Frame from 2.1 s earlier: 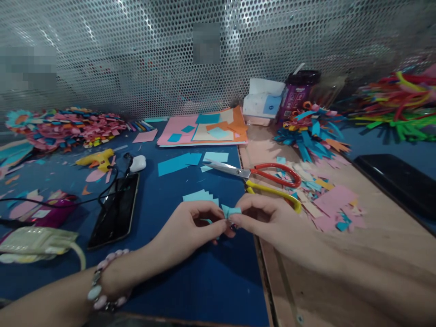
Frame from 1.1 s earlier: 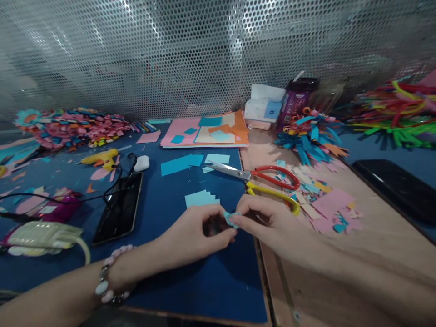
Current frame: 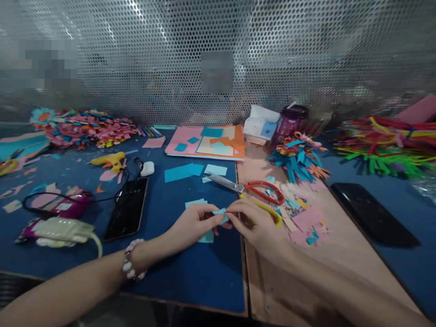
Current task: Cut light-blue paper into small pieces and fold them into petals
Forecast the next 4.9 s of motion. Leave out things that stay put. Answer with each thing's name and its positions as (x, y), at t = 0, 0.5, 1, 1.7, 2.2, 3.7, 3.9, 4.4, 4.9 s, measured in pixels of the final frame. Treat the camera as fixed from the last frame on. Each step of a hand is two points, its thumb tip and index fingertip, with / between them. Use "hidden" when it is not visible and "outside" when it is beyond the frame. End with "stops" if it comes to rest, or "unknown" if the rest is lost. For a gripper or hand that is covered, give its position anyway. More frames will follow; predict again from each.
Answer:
small folded light-blue paper petal: (221, 214) (220, 216) (223, 217) (216, 213) (221, 200) (216, 193) (215, 193) (220, 198) (219, 196)
left hand: (227, 217)/(229, 224) (226, 215)/(228, 224) (228, 218)/(229, 224) (221, 219)/(217, 220) (227, 210)/(224, 208) (221, 199)/(216, 200) (219, 199)/(215, 199) (221, 206)/(216, 204) (221, 206)/(221, 204)
right hand: (230, 215)/(225, 215) (235, 226)/(224, 217) (234, 215)/(226, 213) (221, 215)/(223, 217) (227, 201)/(229, 205) (218, 189)/(222, 193) (219, 192)/(221, 196) (223, 199)/(225, 199) (225, 199)/(224, 199)

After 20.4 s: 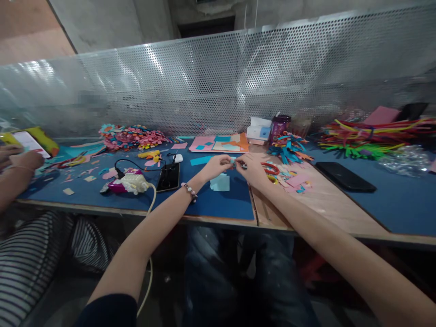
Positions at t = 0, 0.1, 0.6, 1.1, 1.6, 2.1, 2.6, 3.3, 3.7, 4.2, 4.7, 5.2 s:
right hand: (237, 163)/(235, 164) (237, 163)/(235, 164) (238, 163)/(235, 167) (241, 158)/(237, 158) (240, 162)/(238, 165) (240, 164)/(238, 167) (239, 166)/(233, 161) (239, 160)/(237, 164) (238, 163)/(236, 164) (238, 162)/(237, 164) (234, 160)/(236, 164) (227, 155)/(228, 156)

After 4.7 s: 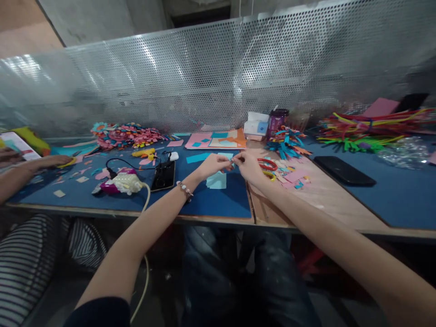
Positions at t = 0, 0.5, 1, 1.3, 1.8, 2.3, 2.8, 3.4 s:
small folded light-blue paper petal: (232, 162) (224, 155) (218, 157) (208, 163) (205, 166) stops
light-blue paper square: (217, 181) (217, 181) (217, 181) (217, 181) (215, 177) (220, 155) (222, 152) (216, 148)
left hand: (233, 164)/(234, 168) (225, 158)/(224, 160) (218, 159)/(217, 162) (211, 161)/(212, 158) (206, 151)/(204, 158) (220, 155)/(220, 155) (218, 153)/(220, 148) (218, 146)/(221, 151)
right hand: (231, 156)/(233, 160) (223, 152)/(225, 153) (217, 156)/(219, 155) (215, 174)/(216, 168) (216, 180)/(216, 172) (220, 161)/(222, 149) (228, 149)/(228, 150) (223, 155)/(216, 151)

